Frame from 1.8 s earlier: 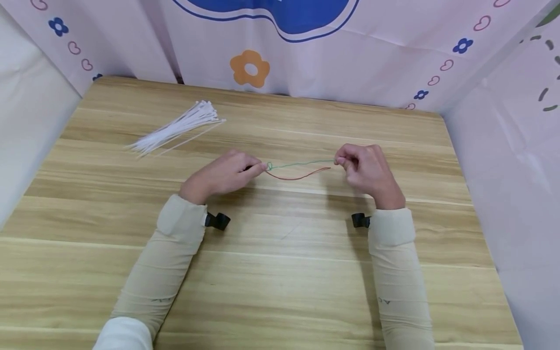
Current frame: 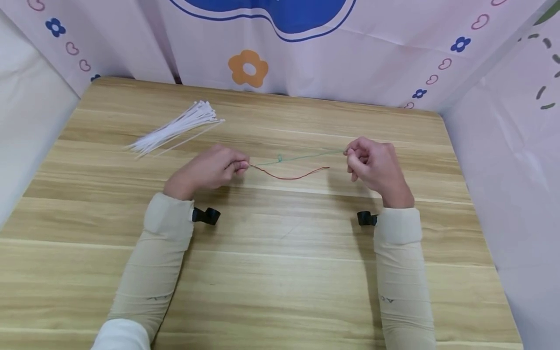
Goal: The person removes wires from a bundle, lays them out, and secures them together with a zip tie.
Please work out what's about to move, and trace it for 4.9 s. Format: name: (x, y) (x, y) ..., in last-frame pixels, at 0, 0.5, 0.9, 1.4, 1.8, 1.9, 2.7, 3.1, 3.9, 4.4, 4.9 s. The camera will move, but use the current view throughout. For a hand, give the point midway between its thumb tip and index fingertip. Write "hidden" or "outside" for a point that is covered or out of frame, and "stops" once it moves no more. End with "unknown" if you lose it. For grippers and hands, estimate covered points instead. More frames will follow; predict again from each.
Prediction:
thin green wire: (289, 159) (291, 154) (288, 155) (289, 154) (288, 151) (288, 151) (288, 149) (285, 144) (285, 147) stops
left hand: (233, 169) (209, 161) (208, 159) (204, 157) (203, 154) (201, 154) (200, 152) (195, 147) (192, 152) stops
right hand: (341, 155) (347, 156) (343, 157) (352, 155) (355, 154) (357, 154) (360, 154) (355, 155) stops

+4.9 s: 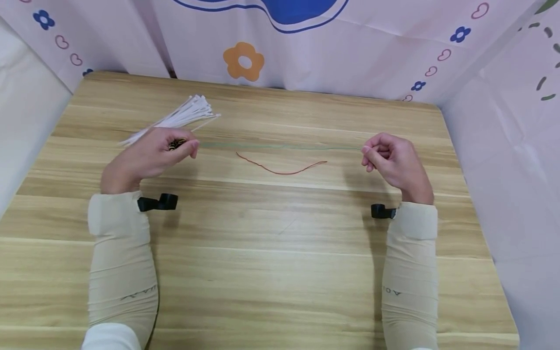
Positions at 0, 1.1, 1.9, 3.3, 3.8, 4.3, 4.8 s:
thin green wire: (282, 147) (278, 173) (273, 167) stops
thin yellow wire: hidden hidden hidden (244, 153) (263, 167) (268, 176) (273, 185)
tangled bundle of colored wires: (177, 144) hidden hidden (241, 156) (259, 169) (265, 175) hidden
left hand: (189, 150) (200, 165) (201, 161) (249, 157) (266, 170) (269, 182) (257, 185)
right hand: (355, 152) (341, 171) (343, 167) (288, 169) (263, 172) (265, 175) (271, 186)

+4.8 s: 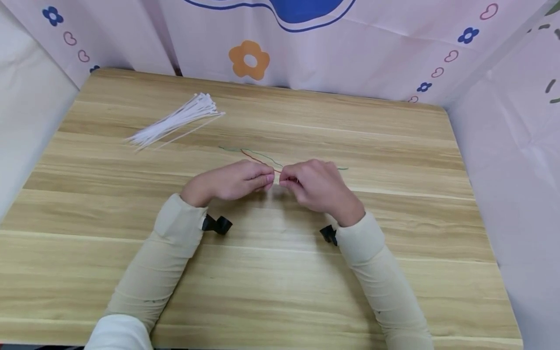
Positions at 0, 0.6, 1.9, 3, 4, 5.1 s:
thin yellow wire: (277, 184) (275, 173) (269, 160) (269, 147) (280, 148) (282, 158)
left hand: (261, 183) (249, 174) (222, 162) (196, 152) (228, 153) (225, 161)
right hand: (275, 185) (289, 177) (303, 169) (325, 162) stops

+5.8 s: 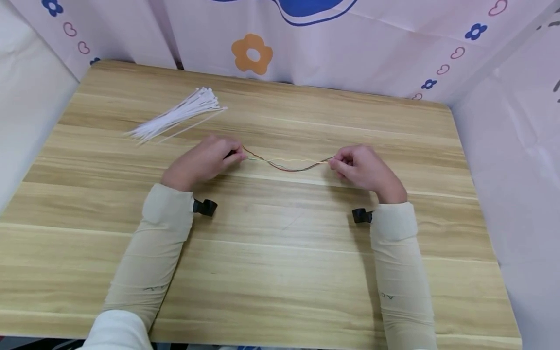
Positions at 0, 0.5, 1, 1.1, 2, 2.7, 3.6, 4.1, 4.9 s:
tangled bundle of colored wires: hidden hidden hidden hidden hidden (256, 163) (268, 174) hidden hidden
left hand: (236, 160) (237, 161) (237, 157) (237, 157) (244, 164) (269, 166) (279, 170) (271, 173) (267, 175)
right hand: (325, 168) (322, 172) (322, 171) (323, 171) (315, 167) (276, 172) (267, 169) (271, 174) (270, 168)

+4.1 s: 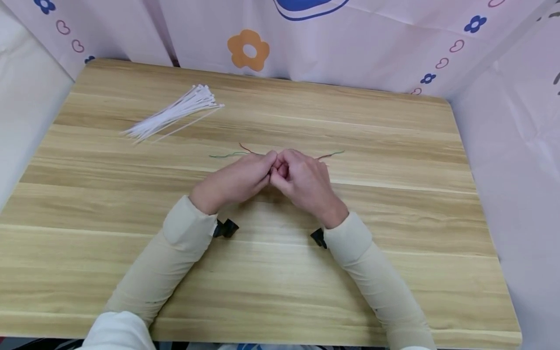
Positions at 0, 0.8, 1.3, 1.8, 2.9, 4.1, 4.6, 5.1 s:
left hand: (269, 171) (265, 173) (262, 168) (264, 171) (261, 169) (249, 173) (255, 168) (254, 163)
right hand: (269, 172) (268, 166) (286, 161) (270, 166) (275, 169) (294, 163) (300, 159) (308, 155)

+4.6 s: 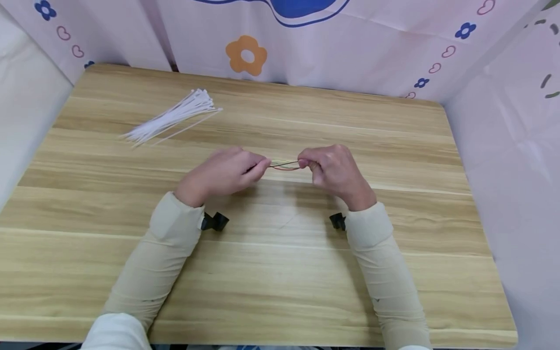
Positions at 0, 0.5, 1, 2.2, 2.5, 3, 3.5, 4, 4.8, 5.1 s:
thin dark brown wire: (283, 163) (285, 158) (285, 162) (278, 159) (271, 164) (284, 156) (281, 157) (277, 166) (278, 163) (281, 179)
right hand: (297, 161) (305, 157) (303, 159) (287, 161) (286, 157) (298, 149) (303, 158) (283, 169) (290, 165) (289, 164)

